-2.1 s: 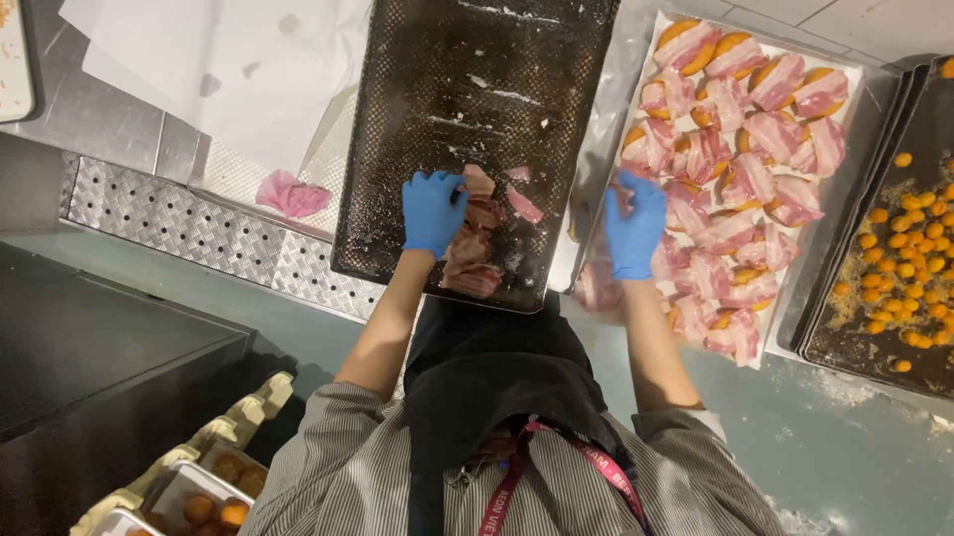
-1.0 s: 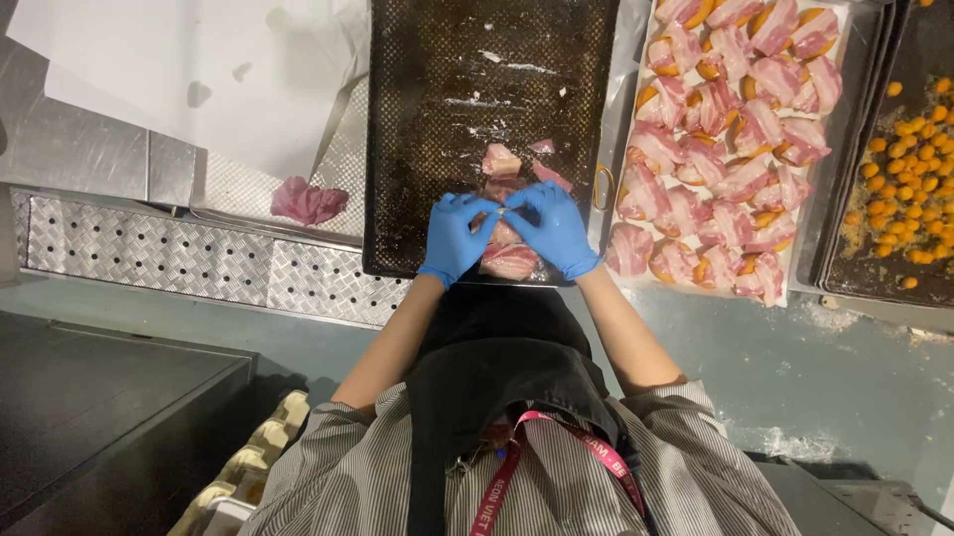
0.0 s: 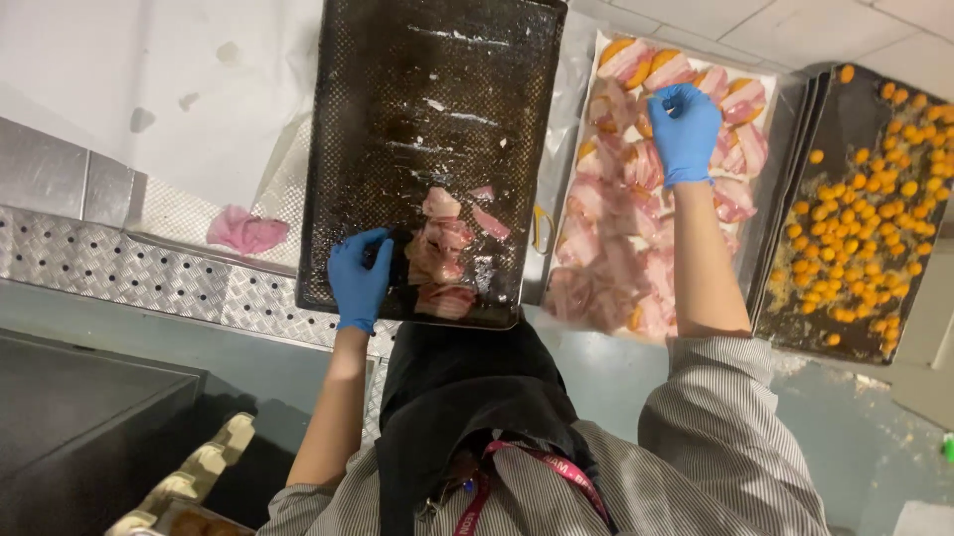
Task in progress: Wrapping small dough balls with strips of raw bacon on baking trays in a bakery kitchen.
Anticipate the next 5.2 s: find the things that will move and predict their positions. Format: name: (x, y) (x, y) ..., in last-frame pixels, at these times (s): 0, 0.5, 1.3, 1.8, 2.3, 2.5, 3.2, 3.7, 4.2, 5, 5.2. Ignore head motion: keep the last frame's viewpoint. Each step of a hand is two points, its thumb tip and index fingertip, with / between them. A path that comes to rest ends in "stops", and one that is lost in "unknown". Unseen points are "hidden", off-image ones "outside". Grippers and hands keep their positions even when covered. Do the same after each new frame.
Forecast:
pink bacon strip: (650, 107) (622, 49) stops
narrow bacon strip: (489, 223) (489, 223) (452, 212) (596, 104) (616, 88) (621, 94) (650, 102) stops
streaky bacon slice: (446, 301) (446, 301) (446, 301) (446, 301) (446, 301) (446, 301) (446, 301) (414, 288) (409, 285) (537, 178) (655, 95)
left hand: (390, 242)/(383, 234) (366, 281)/(361, 276) (335, 274)/(330, 266) (344, 272)/(338, 264) (364, 287)/(358, 282) (364, 280)/(357, 273) (396, 268)/(392, 268) (399, 299)/(386, 285) (393, 286)/(395, 278) (368, 270)/(358, 260) (383, 269)/(365, 267)
right hand: (652, 100)/(662, 101) (628, 63)/(650, 57) (456, 224)/(464, 224) (593, 107)/(599, 99) (614, 65)/(621, 60) (608, 66)/(629, 57) (428, 264)/(425, 253) (426, 305)/(429, 284) (401, 294)/(402, 280) (550, 176)/(552, 175) (650, 102)/(656, 103)

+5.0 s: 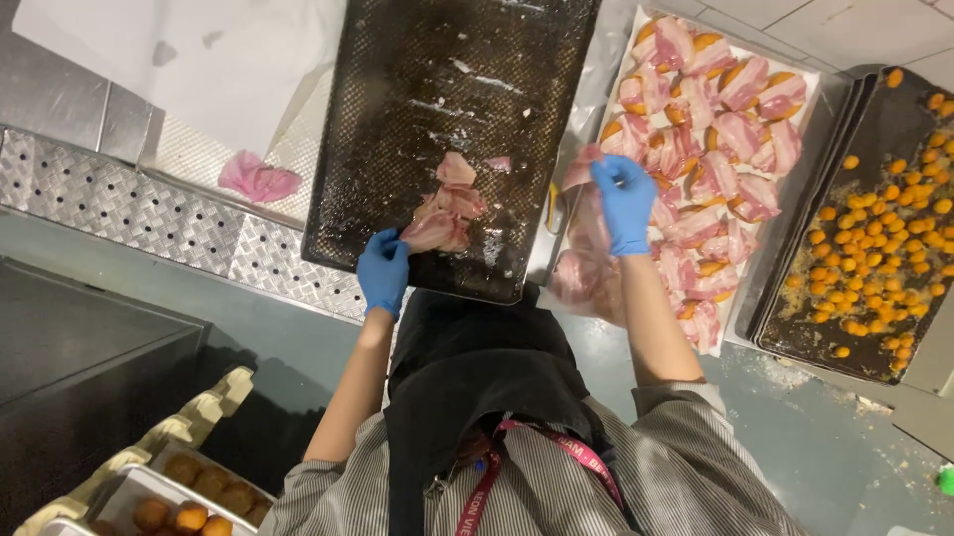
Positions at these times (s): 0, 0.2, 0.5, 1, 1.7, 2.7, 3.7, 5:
streaky bacon slice: (583, 165) (708, 94) (736, 33) (724, 59) stops
streaky bacon slice: (429, 232) (433, 231) (430, 230) (437, 226) (450, 231) (507, 209) (744, 86) (769, 86)
streaky bacon slice: hidden hidden hidden hidden hidden (443, 226) (452, 208) (828, 118)
left hand: (402, 243)/(393, 232) (416, 243)/(398, 239) (416, 244)/(400, 243) (426, 233)/(419, 231) (435, 237)/(435, 228) (422, 225)/(415, 219) (435, 218)/(429, 215) (459, 202)/(446, 178)
right hand: (597, 165)/(598, 164) (702, 101)/(708, 103) (757, 36)/(758, 41) (642, 83)/(640, 85) (459, 227)/(453, 223) (523, 210)/(524, 208) (755, 101)/(776, 102) (835, 121)/(841, 121)

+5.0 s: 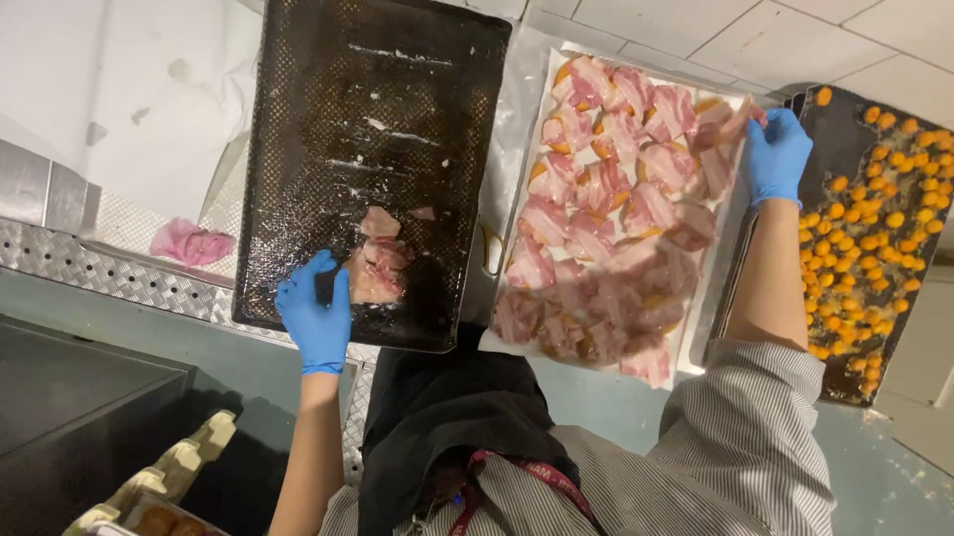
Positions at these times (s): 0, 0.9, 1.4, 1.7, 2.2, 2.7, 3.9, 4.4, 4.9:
streaky bacon slice: (735, 124) (706, 104) (706, 104) (706, 104) hidden hidden hidden hidden hidden
crinkled fatty bacon strip: hidden hidden hidden hidden (386, 260) (386, 260) (380, 257) (419, 254) (423, 262)
left hand: (344, 273)/(325, 253) (347, 281)/(327, 265) (342, 266)/(335, 245) (353, 273)/(337, 258) (344, 282)/(340, 268) (359, 277)/(358, 277) (354, 255)/(351, 248) (354, 257)/(347, 253) (373, 246)/(366, 244)
right hand: (750, 121)/(757, 120) (725, 98)/(728, 74) (515, 252)/(515, 233) (467, 296)/(466, 278) (373, 303)/(381, 292) (376, 300)/(389, 291) (396, 261)/(401, 251) (437, 261)/(445, 258) (435, 274)/(442, 262)

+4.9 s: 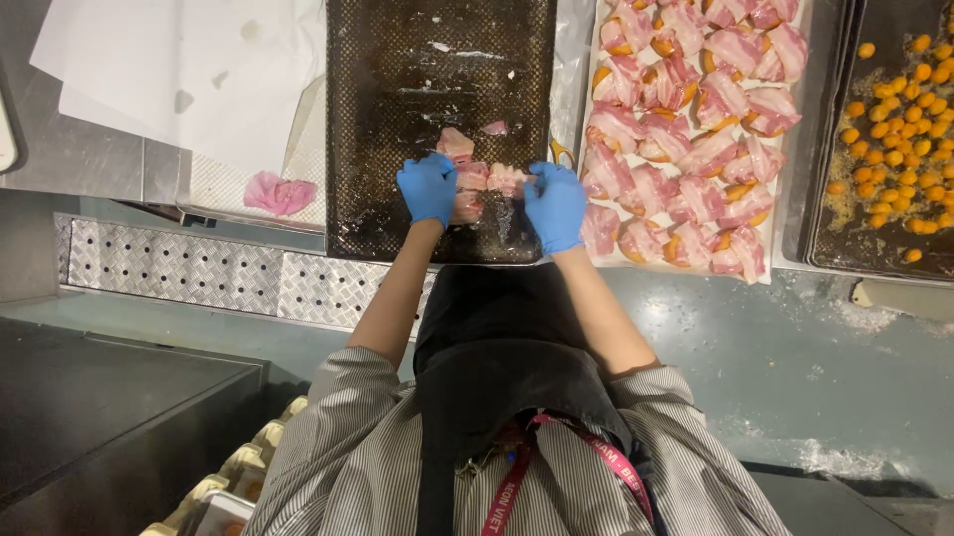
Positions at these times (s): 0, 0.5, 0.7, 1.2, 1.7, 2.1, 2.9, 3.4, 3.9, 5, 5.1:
short bacon piece: (471, 176) (482, 183) (510, 181) (657, 232) (660, 244) (668, 245) (686, 253) stops
pink bacon piece: hidden hidden hidden (467, 180) (467, 180) (467, 180) (459, 184) (493, 180) (683, 212) stops
left hand: (457, 172)/(449, 171) (475, 180)/(467, 169) (492, 185)/(483, 153) (441, 190)/(427, 167) (422, 189)/(409, 167) (415, 188)/(402, 167) (452, 187)/(438, 180) (478, 171)/(476, 163) (495, 188)/(474, 155) (471, 206)/(469, 190) (503, 202)/(505, 188)
right hand: (526, 185)/(533, 171) (486, 188)/(486, 174) (521, 189)/(528, 178) (673, 239)/(680, 233) (641, 248)/(653, 235) (646, 249)/(671, 239) (633, 227)/(634, 228) (531, 198)/(538, 173) (689, 213)/(706, 211) (624, 218)/(636, 204) (603, 215)/(615, 201)

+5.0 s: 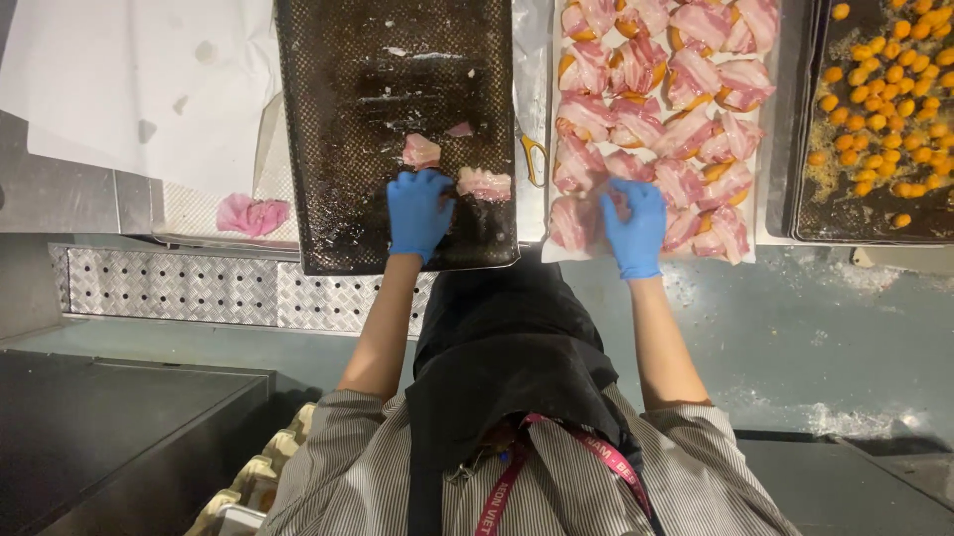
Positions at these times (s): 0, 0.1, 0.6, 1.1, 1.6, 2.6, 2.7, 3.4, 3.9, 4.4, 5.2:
crinkled fatty bacon strip: (484, 185) (495, 186) (493, 176) (488, 182) (472, 172) (781, 187) (778, 188) (752, 179) stops
pale fatty bacon strip: hidden hidden hidden hidden hidden (494, 191) (494, 191) (494, 191) (483, 197) (497, 177) (759, 170)
left hand: (452, 200)/(448, 184) (483, 193)/(483, 179) (494, 180)/(491, 179) (485, 175)/(482, 174) (472, 171)/(464, 164) (502, 188)/(487, 158) (501, 187)/(486, 157) (485, 199)/(481, 180) (478, 187)/(471, 183) (469, 190)/(457, 175) (453, 192)/(444, 180)
right hand: (605, 198)/(616, 183) (584, 197)/(594, 182) (551, 203)/(554, 193) (496, 184)/(501, 166) (483, 187)/(494, 183) (797, 178)/(800, 186) (796, 182)/(801, 181) (762, 180)/(784, 182) (536, 195)/(538, 185) (500, 189)/(510, 182) (771, 171)/(778, 169)

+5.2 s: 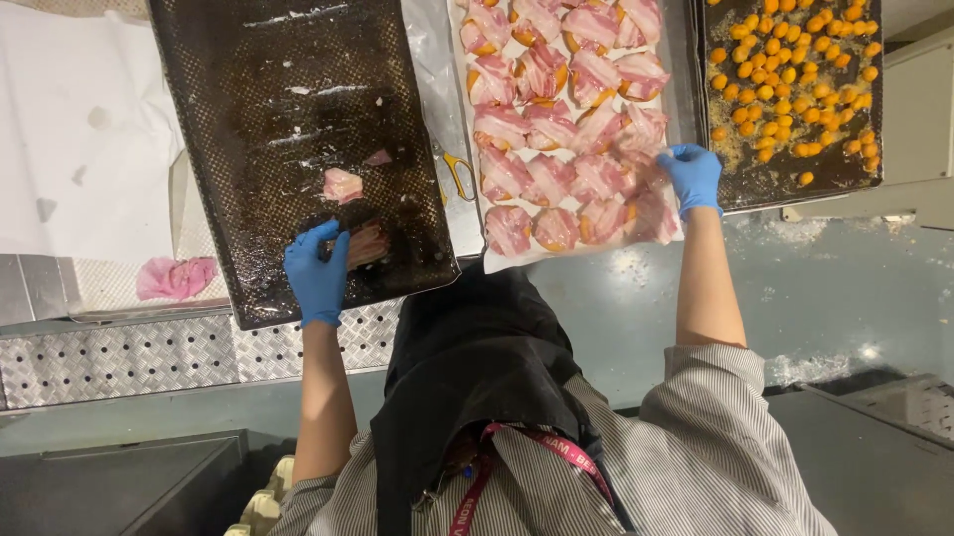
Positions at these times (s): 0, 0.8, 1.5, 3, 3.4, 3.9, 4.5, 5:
pale fatty bacon strip: (650, 155) (627, 121) stops
streaky bacon piece: (367, 244) (346, 244) (338, 244) (558, 55) stops
dark pink bacon strip: hidden hidden (347, 259) (354, 252) (330, 247) (321, 238) (554, 118) (637, 82)
left hand: (347, 235)/(335, 224) (331, 256)/(315, 242) (324, 242)/(323, 233) (348, 255)/(328, 260) (326, 243)/(322, 245) (323, 246)/(315, 232) (330, 238)/(323, 234) (329, 233)/(324, 228)
right hand: (658, 155)/(665, 152) (573, 148)/(577, 142) (345, 243)/(344, 230) (557, 55)/(570, 33) (341, 242)/(333, 226) (328, 245)/(318, 230) (563, 109)/(572, 102) (649, 65)/(662, 54)

